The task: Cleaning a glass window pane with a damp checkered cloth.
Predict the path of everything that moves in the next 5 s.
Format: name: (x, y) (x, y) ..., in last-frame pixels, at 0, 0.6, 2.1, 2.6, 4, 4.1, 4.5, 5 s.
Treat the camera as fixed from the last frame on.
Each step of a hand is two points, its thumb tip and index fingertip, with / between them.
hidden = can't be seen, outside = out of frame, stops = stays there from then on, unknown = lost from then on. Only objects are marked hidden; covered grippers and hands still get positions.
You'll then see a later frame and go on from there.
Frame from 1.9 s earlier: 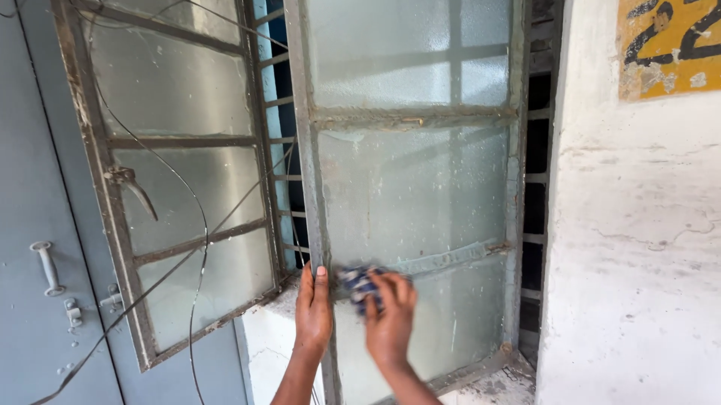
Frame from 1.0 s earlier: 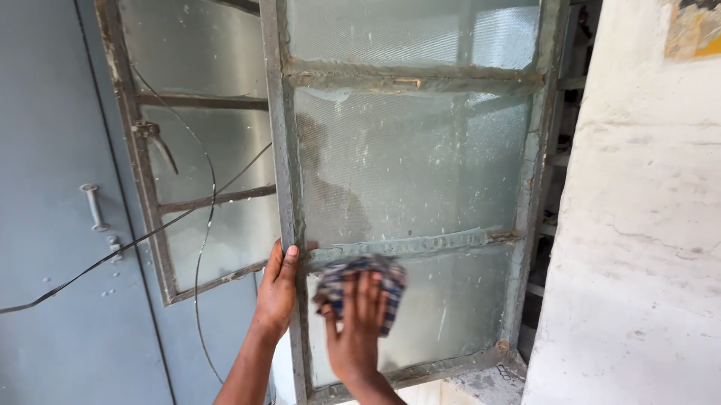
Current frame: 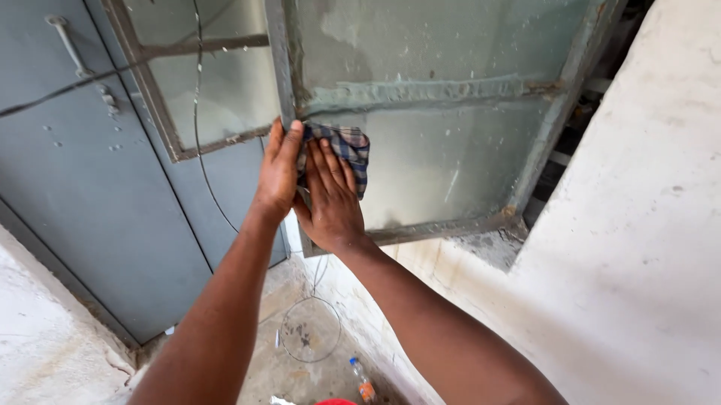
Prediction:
blue checkered cloth: (337, 159) (353, 164) (297, 189) (305, 268) (355, 263) (353, 269) (364, 267) (392, 264)
metal-framed frosted glass window sash: (434, 96) (452, 93) (436, 93) (428, 84) (421, 90) (416, 97) stops
left hand: (292, 121)/(290, 114) (299, 137)/(308, 128) (274, 167)/(286, 161) (273, 177)/(301, 172) (311, 229)/(311, 231) (306, 232)/(307, 236) stops
right hand: (298, 190)/(312, 146) (337, 174)/(341, 140) (301, 198)/(303, 176) (310, 277)/(313, 254) (348, 286)/(347, 264) (352, 288)/(346, 269) (345, 280)/(346, 264) (378, 268)/(379, 257)

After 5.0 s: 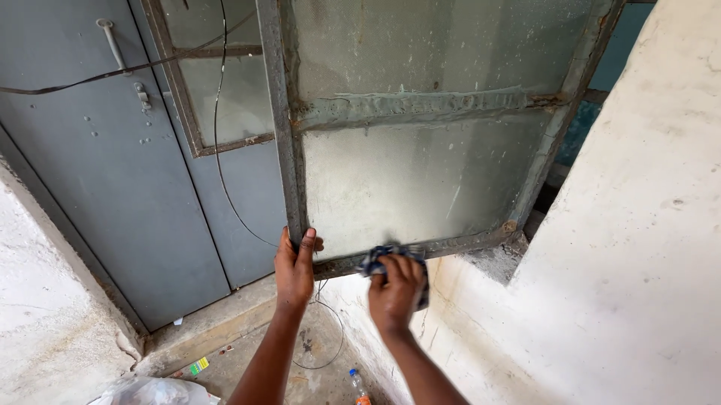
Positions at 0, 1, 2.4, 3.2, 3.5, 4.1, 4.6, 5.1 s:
blue checkered cloth: (394, 268) (328, 232) (467, 205) (390, 164) (456, 180) (355, 219) (411, 264) (476, 164)
metal-framed frosted glass window sash: (426, 108) (445, 98) (444, 65) (442, 74) (435, 80) (431, 89) (427, 88) (422, 70)
left hand: (311, 230)/(312, 233) (298, 227)/(317, 235) (300, 174)/(312, 203) (283, 185)/(311, 208) (282, 184)/(309, 207) (284, 185)/(302, 211) (280, 184)/(308, 207) (283, 184)/(307, 204)
right hand: (381, 271)/(382, 260) (326, 248)/(326, 224) (456, 194)/(491, 194) (361, 177)/(389, 143) (434, 181)/(474, 163) (329, 236)/(349, 203) (402, 278)/(408, 258) (463, 161)/(496, 141)

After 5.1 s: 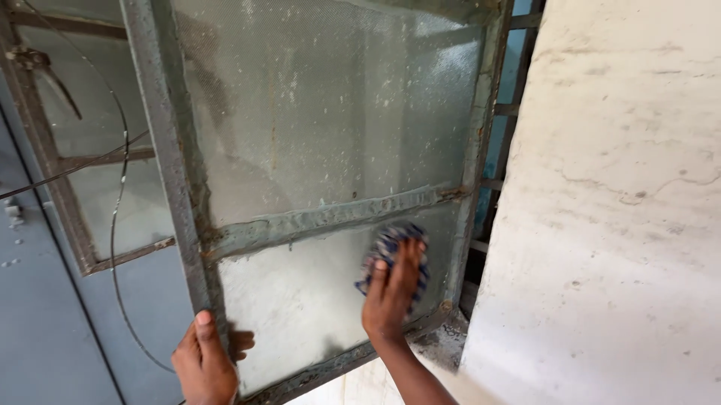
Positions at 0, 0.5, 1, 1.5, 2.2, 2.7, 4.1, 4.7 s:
blue checkered cloth: (395, 262) (405, 249) (427, 251) (423, 277) (426, 268) (432, 257) (403, 251) (430, 276)
metal-framed frosted glass window sash: (336, 186) (328, 186) (327, 177) (321, 191) (331, 216) (333, 237) (336, 209) (342, 254)
left hand: (200, 311)/(231, 328) (194, 308)/(229, 329) (194, 309)/(224, 322) (189, 305)/(222, 328) (197, 292)/(222, 318) (212, 274)/(234, 295) (217, 283)/(239, 309) (229, 275)/(244, 302)
right hand: (383, 261)/(409, 239) (399, 242)/(429, 222) (423, 237)/(452, 221) (426, 259)/(449, 254) (430, 249)/(454, 247) (432, 241)/(455, 231) (383, 242)/(409, 216) (427, 260)/(454, 262)

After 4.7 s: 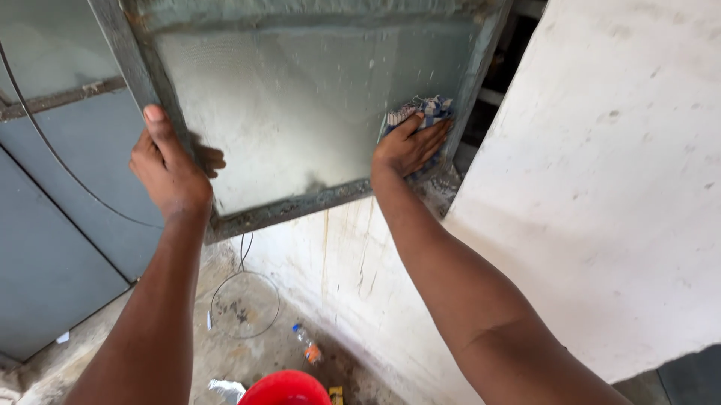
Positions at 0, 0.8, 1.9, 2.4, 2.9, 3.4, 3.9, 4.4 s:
blue checkered cloth: (419, 130) (314, 179) (229, 209) (211, 184) (96, 17) (169, 187) (173, 163) (171, 111)
metal-framed frosted glass window sash: (310, 90) (314, 40) outside outside outside outside outside outside
left hand: (151, 106)/(190, 148) (142, 115)/(187, 147) (99, 147)/(167, 170) (117, 143)/(175, 143) outside outside outside outside
right hand: (419, 110)/(449, 115) (291, 183)/(307, 153) (203, 239)/(177, 205) (178, 211)/(168, 163) (63, 22)/outside (154, 206)/(124, 161) (146, 185)/(121, 128) (145, 139)/(120, 70)

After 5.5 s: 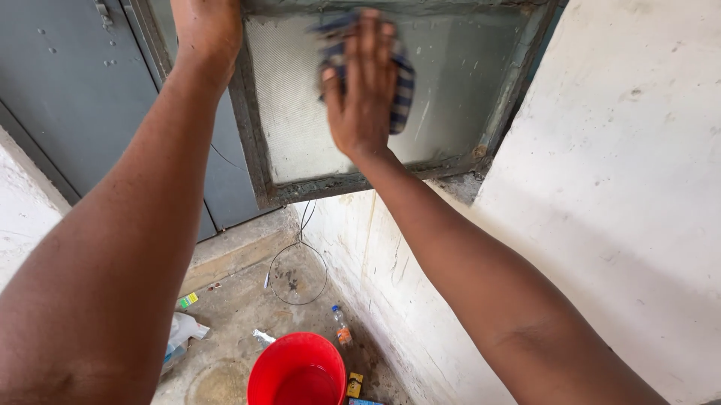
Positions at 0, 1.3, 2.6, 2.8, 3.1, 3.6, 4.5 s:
blue checkered cloth: (366, 71) (411, 109) (435, 108) (355, 95) (440, 77) (436, 81) (420, 113)
metal-framed frosted glass window sash: (383, 79) (379, 89) (381, 72) (382, 72) (386, 67) (392, 57) outside
left hand: outside (275, 87)/(264, 95) (278, 89)/(270, 104) (278, 88)/(267, 98) (276, 85)/(267, 100) (282, 88)/(271, 103) (289, 97)/(283, 111)
right hand: (329, 70)/(358, 23) (394, 105)/(424, 75) (419, 94)/(466, 81) (335, 107)/(348, 64) (429, 63)/(475, 42) (407, 84)/(433, 45) (412, 107)/(434, 82)

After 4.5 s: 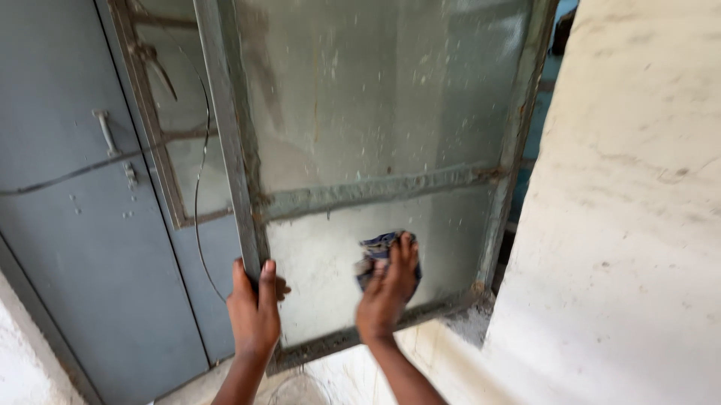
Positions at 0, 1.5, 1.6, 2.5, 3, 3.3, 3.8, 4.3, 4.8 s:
blue checkered cloth: (389, 264) (479, 120) (455, 99) (481, 85) outside outside outside outside outside
metal-framed frosted glass window sash: (377, 163) (372, 56) (375, 62) (376, 5) outside outside outside outside outside
left hand: (271, 262)/(266, 272) (266, 82)/(263, 106) (263, 78)/(258, 101) outside outside/(226, 7) outside outside outside outside
right hand: (381, 261)/(398, 238) (470, 94)/(505, 82) (442, 73)/(478, 51) (482, 63)/(508, 55) outside outside outside outside outside

